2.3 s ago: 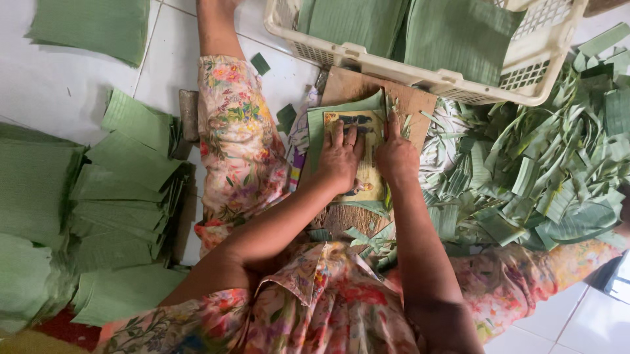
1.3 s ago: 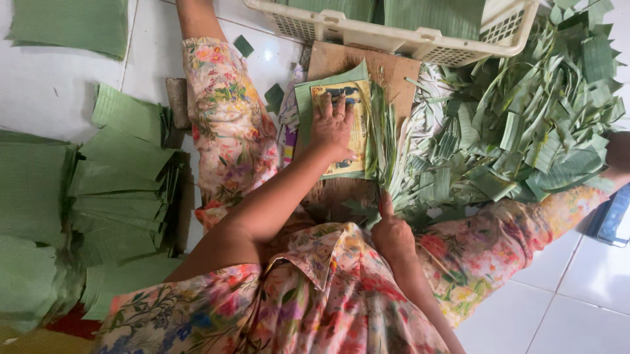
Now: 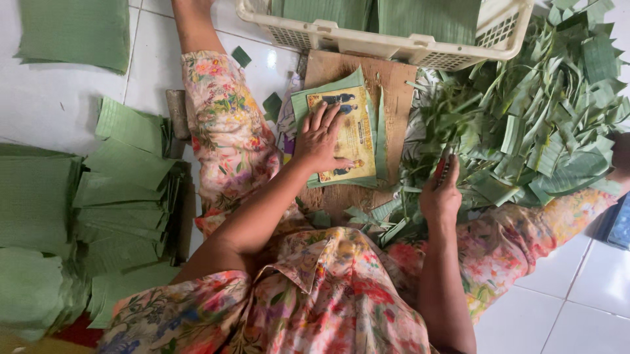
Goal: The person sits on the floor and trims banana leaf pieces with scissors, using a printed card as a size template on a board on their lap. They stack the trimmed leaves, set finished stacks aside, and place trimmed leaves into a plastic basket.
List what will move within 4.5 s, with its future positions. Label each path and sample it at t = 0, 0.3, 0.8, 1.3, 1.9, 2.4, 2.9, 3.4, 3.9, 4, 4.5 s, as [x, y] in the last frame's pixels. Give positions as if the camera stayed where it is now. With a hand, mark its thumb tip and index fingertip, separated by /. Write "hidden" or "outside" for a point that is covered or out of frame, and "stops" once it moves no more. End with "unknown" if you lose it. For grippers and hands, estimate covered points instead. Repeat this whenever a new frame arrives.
white and red utility knife: [442, 165] [386, 126] [384, 97] [385, 199] [393, 171] [398, 148] [448, 172] [387, 210] [382, 203] [382, 202] [381, 217]
left hand: [349, 166]/[339, 114] [353, 169]/[339, 114] [357, 168]/[346, 112] [355, 165]/[349, 114] [320, 113]/[296, 92] [311, 116]/[305, 112] [303, 116]/[298, 111] [353, 167]/[349, 127] [357, 178]/[362, 136] stops
right hand: [429, 177]/[453, 152] [383, 150]/[393, 116] [384, 135]/[390, 97] [386, 228]/[398, 191] [394, 186]/[401, 155] [399, 169]/[410, 140] [440, 191]/[461, 165] [385, 231]/[400, 201] [379, 224]/[392, 195] [378, 225]/[391, 196] [378, 239]/[393, 210]

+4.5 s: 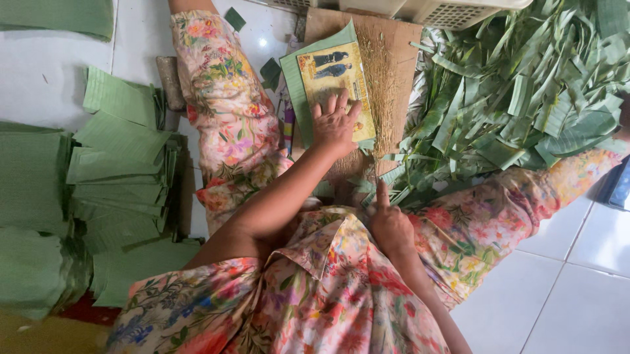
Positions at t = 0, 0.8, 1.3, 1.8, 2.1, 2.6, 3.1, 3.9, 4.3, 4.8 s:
yellow printed template card: [336, 94] [338, 92] [338, 92] [339, 95] [341, 97] [343, 100] [371, 96] [364, 94] stops
white and red utility knife: [377, 182] [377, 181] [381, 201] [355, 193] [368, 200] stops
stack of banana leaf sheets: [328, 89] [330, 87] [331, 88] [331, 90] [332, 93] [335, 95] [310, 78] [349, 70] outside outside
left hand: [354, 148]/[359, 102] [356, 148]/[358, 103] [347, 122]/[359, 103] [309, 87]/[298, 80] [306, 86]/[305, 85] [306, 89]/[298, 81] [288, 90]/[275, 63] [292, 95]/[280, 59] outside outside
right hand: [373, 209]/[388, 180] [375, 203]/[389, 173] [387, 222]/[391, 198] [369, 206]/[365, 184] [364, 161]/[370, 160] [474, 188]/[491, 172] [360, 147]/[361, 124] [385, 101]/[388, 86] outside outside

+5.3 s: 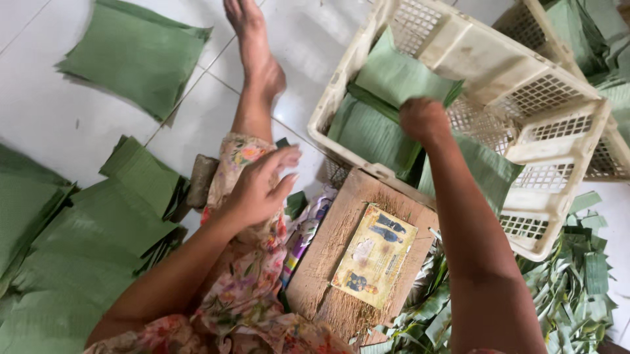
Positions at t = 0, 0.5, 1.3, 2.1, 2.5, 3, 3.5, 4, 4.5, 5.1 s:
yellow printed template card: [374, 256] [374, 256] [374, 256] [374, 256] [374, 256] [387, 248] [473, 303] [483, 316] [441, 310] [441, 310]
stack of banana leaf sheets: [138, 57] [138, 57] [134, 50] [142, 45] [132, 97] [250, 244] [351, 254] [362, 252] [320, 278] [320, 278]
left hand: [293, 175]/[294, 147] [205, 222]/[198, 204] [129, 68]/[136, 81] [136, 61]/[134, 60] [98, 87]/[82, 66] [196, 204]/[213, 186] [346, 218]/[356, 209] [369, 202]/[377, 193] [91, 217]/[66, 199] outside
right hand: [404, 108]/[406, 110] [407, 140]/[409, 128] [423, 188]/[446, 178] [425, 191]/[448, 180] [426, 220]/[439, 205] [395, 257]/[418, 253] [491, 318]/[492, 321] [500, 330]/[505, 332] [417, 271]/[422, 265] [406, 269]/[409, 262]

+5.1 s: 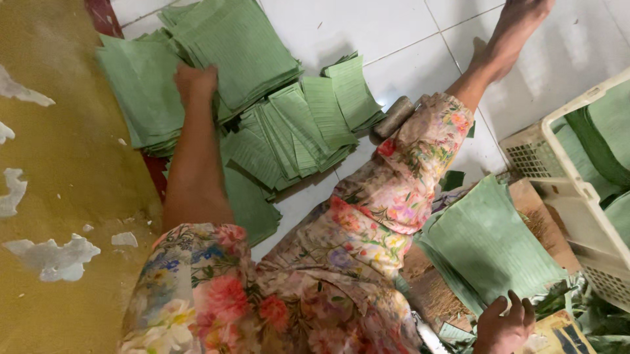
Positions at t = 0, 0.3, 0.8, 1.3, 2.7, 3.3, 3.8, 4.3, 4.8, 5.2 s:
stack of banana leaf sheets: [241, 202] [241, 202] [214, 205] [211, 202] outside [525, 341] [471, 316] [485, 255] stops
left hand: [216, 62]/[181, 60] [187, 141]/[181, 141] [245, 245]/[245, 213] [249, 223]/[244, 194] [129, 126]/[122, 115] outside [444, 279]/[462, 268] [495, 220]/[498, 216] [484, 231]/[486, 220] [486, 235]/[488, 220]
right hand: [504, 298]/[510, 295] [516, 302]/[519, 295] [513, 305]/[514, 295] [508, 311]/[507, 300] [486, 291]/[482, 281] [515, 309]/[482, 268] [541, 353]/[520, 315] [467, 279]/[461, 270] [446, 279]/[427, 266] [437, 281]/[423, 270]

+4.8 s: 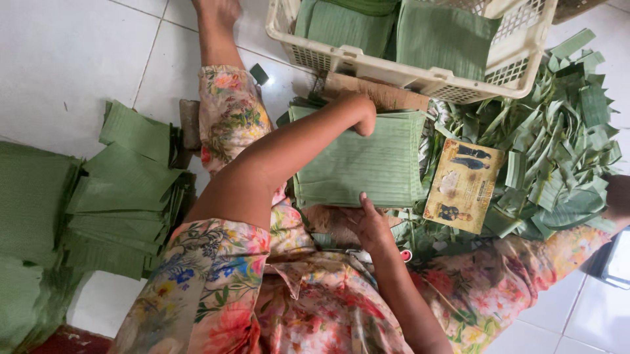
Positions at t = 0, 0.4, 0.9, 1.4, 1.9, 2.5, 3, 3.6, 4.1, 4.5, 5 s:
yellow printed template card: [463, 185] [463, 185] [463, 185] [463, 185] [463, 185] [463, 185] [463, 185] [464, 182] [504, 186] [367, 154] [355, 144]
stack of banana leaf sheets: [358, 159] [355, 157] [353, 173] [378, 215] [383, 204] [430, 156] [370, 141] stops
left hand: [359, 132]/[357, 121] [362, 134]/[358, 119] [362, 151]/[373, 129] [333, 216]/[348, 191] [342, 210]/[354, 173] [346, 182]/[355, 163] [314, 101]/[309, 102] [313, 90]/[304, 83] [317, 94]/[310, 98] stops
right hand: [364, 196]/[350, 197] [360, 204]/[350, 203] [359, 210]/[351, 206] [409, 203]/[421, 183] [398, 227]/[421, 186] [451, 170]/[463, 157] [382, 167]/[396, 159] [468, 200]/[494, 196] [523, 218]/[526, 216] [406, 161]/[405, 145] [370, 155]/[383, 137]

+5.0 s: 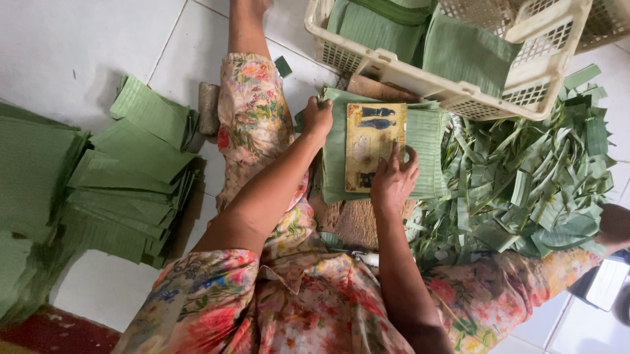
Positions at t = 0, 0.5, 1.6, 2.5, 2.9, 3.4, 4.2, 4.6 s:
white and red utility knife: [367, 259] [367, 259] [371, 258] [410, 135] [403, 130] [411, 131] [403, 131] [403, 128]
left hand: [332, 98]/[323, 99] [332, 96]/[325, 98] [366, 167]/[379, 124] [371, 146]/[377, 124] [371, 154]/[379, 126] [369, 155]/[379, 128] [364, 163]/[379, 127] [367, 159]/[380, 128]
right hand: [381, 160]/[396, 144] [378, 161]/[393, 143] [367, 267]/[368, 239] [402, 154]/[417, 127] [400, 146]/[410, 125] [405, 149]/[420, 123] [399, 148]/[412, 124] [403, 151]/[410, 122]

